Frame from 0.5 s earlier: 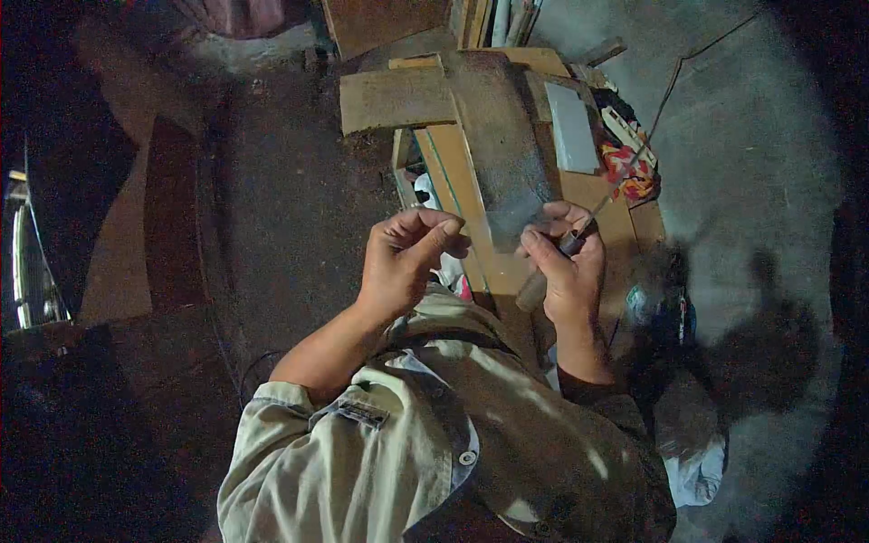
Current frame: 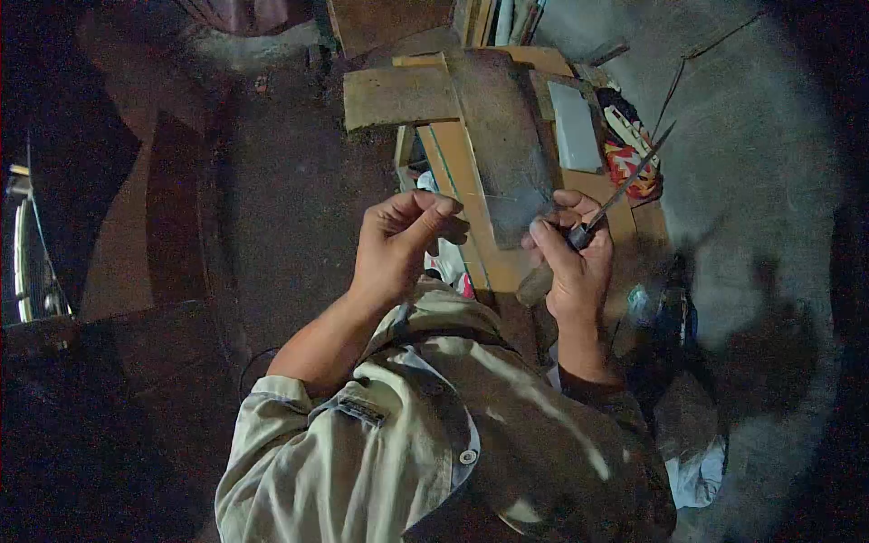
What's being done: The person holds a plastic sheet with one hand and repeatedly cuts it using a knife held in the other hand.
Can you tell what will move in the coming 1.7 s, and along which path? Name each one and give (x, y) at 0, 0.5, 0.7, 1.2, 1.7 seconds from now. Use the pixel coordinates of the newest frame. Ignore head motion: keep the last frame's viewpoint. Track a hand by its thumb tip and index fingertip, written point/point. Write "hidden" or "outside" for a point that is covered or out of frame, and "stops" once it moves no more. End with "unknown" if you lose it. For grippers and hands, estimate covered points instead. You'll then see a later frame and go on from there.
dark-bladed knife: (592, 225) (563, 234) (563, 235) (580, 251) (552, 273)
clear plastic sheet: (502, 217) (502, 230) (506, 231) (490, 225) (480, 216)
left hand: (450, 209)/(457, 212) (475, 230)/(478, 237) (481, 245)/(483, 249) (456, 217)/(459, 231) (447, 205)/(448, 220)
right hand: (539, 225)/(560, 199) (515, 249)/(533, 212) (516, 247)/(532, 216) (560, 268)/(567, 241) (557, 297)/(566, 266)

